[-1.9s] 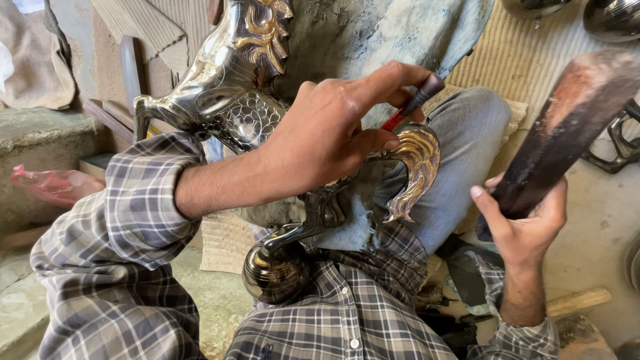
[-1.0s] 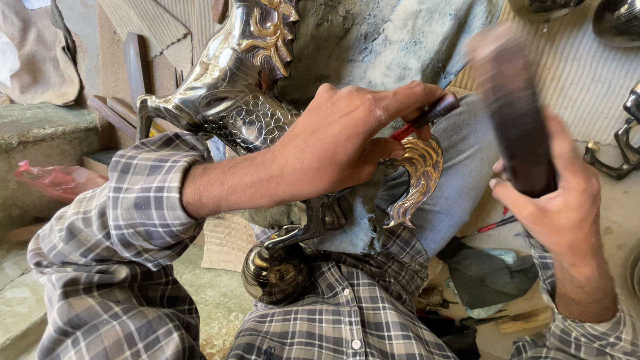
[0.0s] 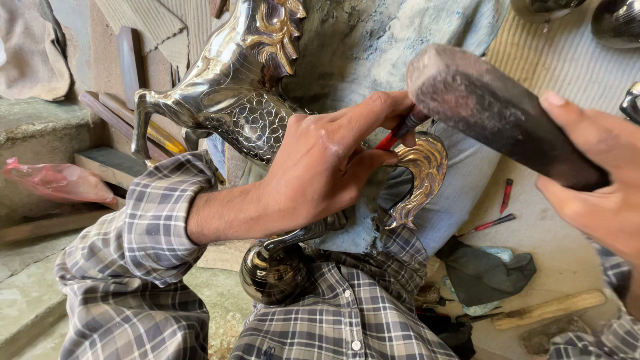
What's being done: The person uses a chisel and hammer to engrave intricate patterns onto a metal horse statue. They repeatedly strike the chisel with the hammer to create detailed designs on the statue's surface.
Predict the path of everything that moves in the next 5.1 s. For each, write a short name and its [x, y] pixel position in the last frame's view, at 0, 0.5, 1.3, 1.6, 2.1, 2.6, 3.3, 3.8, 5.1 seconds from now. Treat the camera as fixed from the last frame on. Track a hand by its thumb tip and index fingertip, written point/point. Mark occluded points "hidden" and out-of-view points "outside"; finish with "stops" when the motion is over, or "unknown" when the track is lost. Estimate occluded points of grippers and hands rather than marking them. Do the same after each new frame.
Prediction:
red and steel chisel: [402, 128] [402, 130] [429, 161] [436, 161] [436, 202] [423, 222] [416, 247] [410, 258] [414, 191]
dark wooden striking stick (mallet): [510, 118] [530, 103] [575, 146] [527, 175] [569, 249] [528, 241] [562, 311] [492, 269] [560, 201]
left hand: [385, 157]/[410, 102] [387, 151]/[409, 107] [400, 177]/[451, 135] [403, 180]/[458, 142] [399, 209]/[473, 191] [395, 225]/[461, 224] [386, 245]/[448, 261] [389, 251]/[448, 279] [384, 198]/[435, 176]
right hand: [542, 173]/[565, 108] [542, 169]/[562, 98] [522, 191]/[562, 158] [492, 216]/[543, 167] [486, 239]/[603, 235] [461, 245]/[545, 242] [468, 260]/[533, 277] [475, 256]/[505, 265] [503, 230]/[571, 209]

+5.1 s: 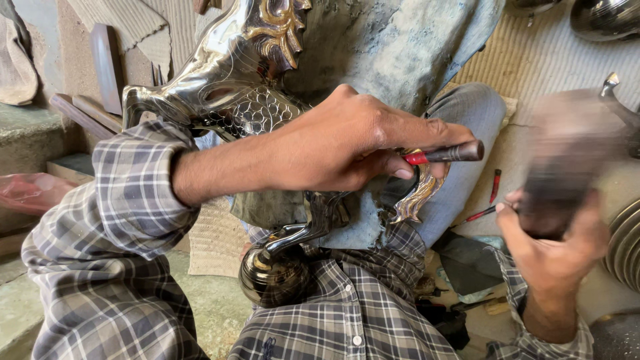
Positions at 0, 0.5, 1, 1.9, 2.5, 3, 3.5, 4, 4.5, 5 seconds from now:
red and steel chisel: [442, 155] [425, 131] [407, 101] [373, 96] [372, 46] [408, 102] [430, 125] [446, 169] [442, 190] [434, 203]
dark wooden striking stick (mallet): [562, 168] [579, 107] [522, 91] [509, 68] [573, 21] [616, 97] [614, 119] [581, 194] [510, 222] [522, 245]
left hand: [409, 167]/[466, 136] [399, 155]/[449, 99] [383, 128]/[420, 57] [384, 109]/[369, 60] [394, 84]/[380, 25] [390, 136]/[416, 71] [404, 150]/[446, 98] [394, 168]/[485, 156] [402, 197]/[470, 196] [394, 199]/[476, 220]
right hand: [508, 202]/[574, 173] [515, 183]/[562, 121] [570, 154]/[606, 69] outside outside [536, 169]/[608, 129] [529, 181]/[592, 132] [488, 210]/[587, 192] [466, 220]/[538, 220] [463, 220]/[501, 231]

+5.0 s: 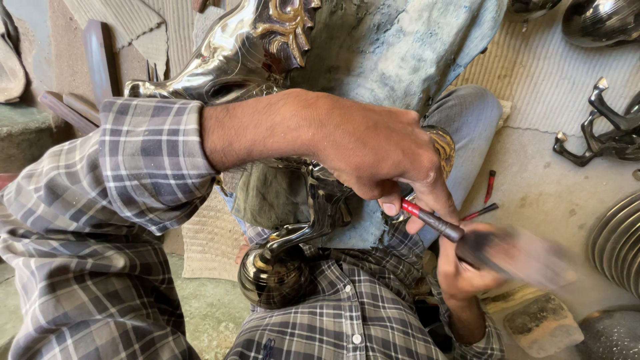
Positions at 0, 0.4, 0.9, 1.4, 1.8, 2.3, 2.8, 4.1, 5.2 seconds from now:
red and steel chisel: [431, 219] [430, 216] [445, 167] [441, 176] [436, 157] [415, 139] [362, 120] [329, 125] [401, 147]
dark wooden striking stick (mallet): [512, 255] [482, 241] [563, 233] [560, 209] [568, 212] [522, 138] [501, 90] [495, 116] [604, 117]
left hand: [394, 215]/[470, 237] [396, 210]/[463, 228] [409, 180]/[479, 155] [395, 183]/[471, 164] [396, 168]/[456, 137] [399, 156]/[434, 113] [359, 145]/[357, 95] [350, 147]/[336, 106] [390, 169]/[413, 123]
right hand: [457, 231]/[492, 242] [453, 224]/[492, 232] [490, 222]/[589, 233] [477, 217]/[565, 207] [500, 205]/[592, 185] [527, 183]/[601, 123] [579, 152]/[552, 97] [593, 164]/[573, 127] [531, 185]/[551, 170]

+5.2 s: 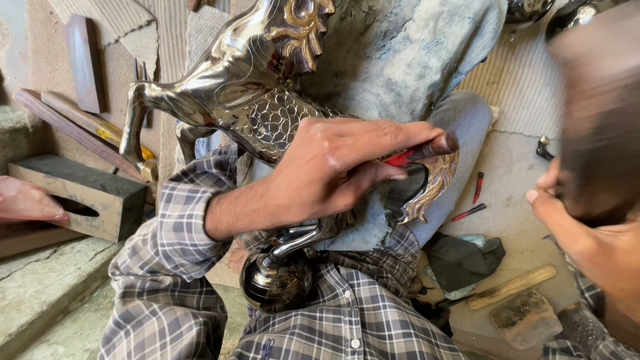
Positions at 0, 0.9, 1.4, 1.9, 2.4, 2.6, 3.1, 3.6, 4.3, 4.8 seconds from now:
red and steel chisel: [420, 151] [421, 148] [429, 168] [423, 160] [405, 144] [405, 145] [389, 142] [429, 158] [444, 187] [430, 225]
dark wooden striking stick (mallet): [602, 125] [544, 174] [584, 225] [519, 159] [612, 160] [616, 159] [546, 93] [548, 170] [518, 201] [547, 284]
left hand: [406, 173]/[435, 128] [411, 180]/[450, 139] [398, 182]/[445, 152] [405, 182]/[444, 138] [391, 165]/[418, 116] [385, 168]/[409, 122] [384, 169]/[392, 119] [410, 169]/[448, 135] [395, 172]/[469, 179] [400, 212]/[459, 241]
right hand: [532, 189]/[551, 175] [489, 213]/[542, 186] [536, 213]/[595, 189] [526, 204]/[564, 153] [552, 178]/[574, 176] [555, 172]/[578, 161] [549, 183]/[554, 135] [478, 229]/[535, 161] [486, 229]/[538, 225] [475, 234]/[509, 243]

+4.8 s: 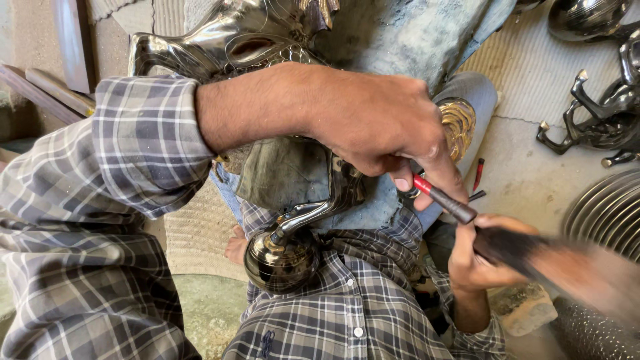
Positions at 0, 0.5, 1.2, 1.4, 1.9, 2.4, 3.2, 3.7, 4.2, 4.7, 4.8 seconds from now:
red and steel chisel: [442, 198] [489, 155] [440, 205] [441, 207] [435, 210] [418, 92] [411, 111] [432, 122] [447, 144] [446, 173] [444, 183]
dark wooden striking stick (mallet): [555, 265] [499, 254] [521, 279] [524, 308] [527, 299] [542, 203] [607, 159] [562, 122] [536, 155] [557, 247] [530, 221]
left hand: [409, 186]/[474, 213] [440, 171]/[508, 144] [400, 199]/[464, 219] [403, 205]/[464, 229] [401, 203]/[455, 230] [405, 133]/[426, 71] [401, 136]/[411, 90] [411, 148]/[444, 102] [417, 156]/[467, 123] [385, 162]/[465, 160] [390, 170]/[465, 169]
right hand: [478, 217]/[515, 224] [444, 211]/[472, 217] [451, 234]/[525, 270] [463, 243]/[483, 255] [461, 236]/[502, 253] [477, 212]/[555, 220] [563, 177]/[573, 176] [545, 193]/[543, 174] [519, 205]/[579, 159] [508, 227]/[577, 223] [493, 223]/[541, 223]

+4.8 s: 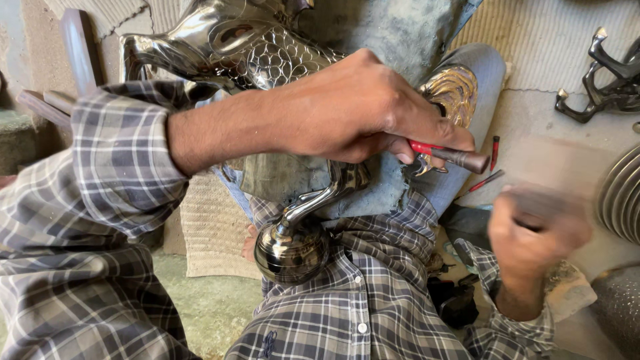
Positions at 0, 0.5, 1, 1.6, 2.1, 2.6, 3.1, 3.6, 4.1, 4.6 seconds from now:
red and steel chisel: [447, 154] [437, 177] [438, 188] [446, 177] [434, 192] [467, 148] [412, 111] [421, 135] [450, 157] [438, 180]
dark wooden striking stick (mallet): [548, 190] [512, 230] [495, 220] [517, 232] [499, 234] [529, 192] [579, 156] [529, 144] [575, 211] [554, 247]
left hand: [391, 146]/[468, 136] [406, 175]/[471, 186] [412, 180]/[450, 202] [415, 176]/[473, 182] [412, 186]/[425, 194] [426, 142]/[480, 142] [395, 127]/[406, 105] [398, 135]/[434, 124] [417, 159]/[473, 146] [406, 175]/[463, 181]
right hand: [509, 196]/[560, 191] [474, 192]/[494, 192] [461, 202]/[492, 199] [461, 191]/[482, 192] [468, 186]/[490, 198] [466, 195]/[549, 203] [550, 194]/[615, 188] [570, 192]/[605, 162] [497, 200]/[582, 194] [467, 199]/[511, 201]

